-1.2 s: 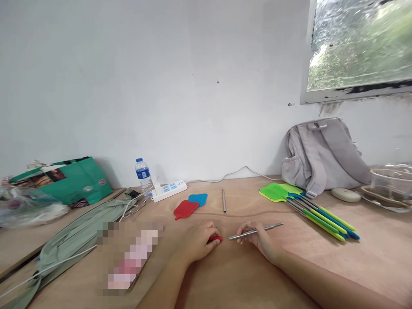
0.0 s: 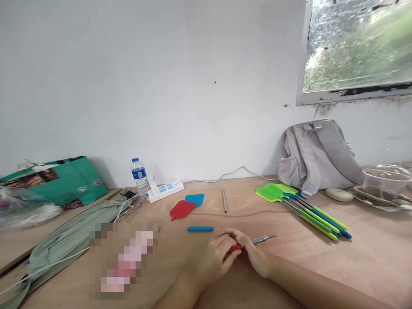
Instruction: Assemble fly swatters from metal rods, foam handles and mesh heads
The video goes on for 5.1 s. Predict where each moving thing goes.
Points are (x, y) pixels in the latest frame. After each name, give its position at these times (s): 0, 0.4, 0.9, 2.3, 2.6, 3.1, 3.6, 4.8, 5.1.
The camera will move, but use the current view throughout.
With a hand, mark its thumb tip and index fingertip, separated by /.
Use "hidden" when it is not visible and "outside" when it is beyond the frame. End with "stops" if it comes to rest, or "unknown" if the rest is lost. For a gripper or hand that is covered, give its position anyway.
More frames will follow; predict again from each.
red foam handle: (234, 248) (233, 241) (235, 221) (237, 218) (244, 222) (265, 245) (262, 229) (264, 242) (259, 247)
silver metal rod: (259, 240) (257, 233) (262, 219) (256, 212) (253, 212) (249, 209) (240, 215) (243, 254) (241, 258)
red mesh swatter head: (182, 209) (182, 209) (185, 209) (185, 205) (181, 197) (195, 199) hidden (206, 289) (207, 290)
left hand: (238, 251)/(240, 253) (235, 246)/(236, 244) (176, 216)/(179, 202) (179, 209)/(174, 207) (173, 208)/(167, 208) (182, 211)/(180, 212) unknown
right hand: (235, 235)/(221, 234) (232, 227)/(220, 236) (238, 214)/(238, 220) (236, 215)/(242, 225) (237, 216)/(241, 225) (249, 218)/(251, 228) (253, 227)/(248, 225) (255, 253)/(252, 251) (249, 259)/(251, 256)

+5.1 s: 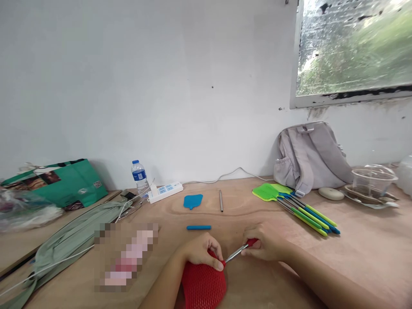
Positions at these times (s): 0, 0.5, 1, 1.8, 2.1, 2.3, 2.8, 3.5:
red foam handle: (252, 242) (262, 229) (261, 225) (262, 224) (281, 204) (302, 203) (325, 222) (325, 222)
silver metal rod: (236, 252) (243, 236) (242, 226) (243, 222) (263, 196) (288, 196) (300, 204) (300, 204)
red mesh swatter head: (205, 282) (209, 255) (208, 232) (211, 219) (240, 184) (267, 186) (276, 190) (276, 190)
blue foam handle: (199, 227) (199, 227) (199, 227) (199, 227) (200, 227) (201, 225) (205, 214) (204, 230)
silver metal rod: (221, 201) (221, 201) (221, 201) (221, 201) (221, 201) (221, 201) (221, 201) (233, 216)
left hand: (224, 271)/(224, 266) (208, 220)/(206, 220) (216, 231)/(212, 222) (186, 208)/(193, 207) (195, 230)/(200, 221) (198, 229)/(203, 225) (205, 217)/(206, 220) (207, 216)/(206, 220)
right hand: (244, 254)/(246, 252) (250, 238)/(252, 235) (252, 230)/(252, 229) (256, 228)/(252, 223) (274, 204)/(272, 202) (298, 204)/(296, 204) (235, 229)/(226, 218) (241, 225)/(236, 225)

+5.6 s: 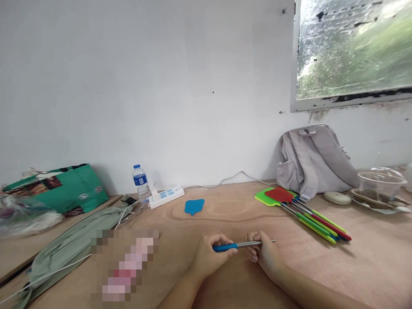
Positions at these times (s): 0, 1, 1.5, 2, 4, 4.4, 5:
blue foam handle: (225, 247) (251, 247) (252, 240) (251, 241) (246, 265) (244, 246) (246, 246)
silver metal rod: hidden (248, 221) (239, 222) (239, 222) (218, 233) (219, 233) (225, 234)
blue mesh swatter head: (194, 206) (195, 205) (198, 214) (207, 216) (191, 216) (188, 213) (192, 212)
left hand: (235, 251)/(232, 248) (196, 218)/(195, 205) (200, 222)/(199, 221) (205, 227)/(206, 223) unknown

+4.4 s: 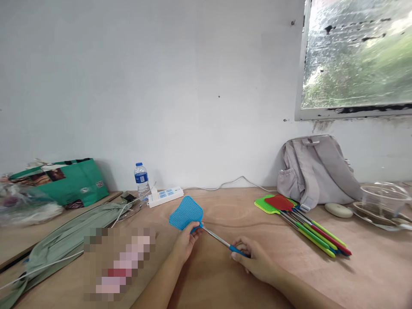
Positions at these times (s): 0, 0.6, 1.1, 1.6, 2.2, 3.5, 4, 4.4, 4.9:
blue foam handle: (240, 252) (242, 252) (242, 251) (253, 237) (251, 247) (254, 242) (236, 246) (234, 240) (229, 244)
silver metal rod: (216, 237) (222, 239) (222, 238) (234, 239) (231, 245) (236, 211) (249, 220) (238, 219) (232, 218)
blue mesh swatter head: (186, 214) (191, 213) (191, 214) (200, 246) (197, 247) (219, 182) (265, 189) (247, 181) (234, 182)
left hand: (201, 221)/(198, 222) (208, 225)/(207, 225) (204, 222)/(203, 222) (203, 235)/(202, 227) (204, 240)/(200, 230) (187, 212)/(198, 214) (238, 262)/(236, 254) (239, 255)/(238, 252) (238, 252)/(235, 255)
right hand: (230, 255)/(232, 251) (236, 250)/(236, 260) (234, 249)/(237, 258) (248, 242)/(247, 240) (245, 249)/(243, 251) (246, 228)/(243, 234) (237, 236)/(238, 235) (228, 200)/(242, 205) (219, 198)/(233, 210)

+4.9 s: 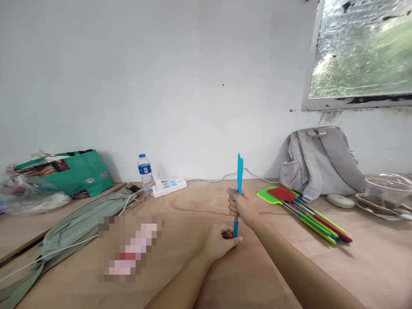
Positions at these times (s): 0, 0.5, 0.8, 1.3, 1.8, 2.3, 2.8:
blue foam handle: (236, 231) (237, 229) (261, 237) (296, 234) (330, 231) stops
silver metal rod: (238, 207) (244, 203) (253, 200) (302, 204) (306, 210) stops
blue mesh swatter head: (240, 173) (252, 175) (246, 173) (281, 189) (285, 192) stops
left hand: (242, 238)/(239, 241) (241, 235)/(238, 241) (231, 229)/(232, 237) (216, 223)/(218, 229) (219, 238)/(220, 236) (227, 245)/(229, 244) (209, 224)/(209, 229)
right hand: (224, 188)/(238, 200) (234, 201)/(241, 207) (246, 209)/(251, 214) (302, 208)/(307, 213) (252, 241)/(255, 247) (239, 249)/(241, 256) (247, 232)/(249, 239)

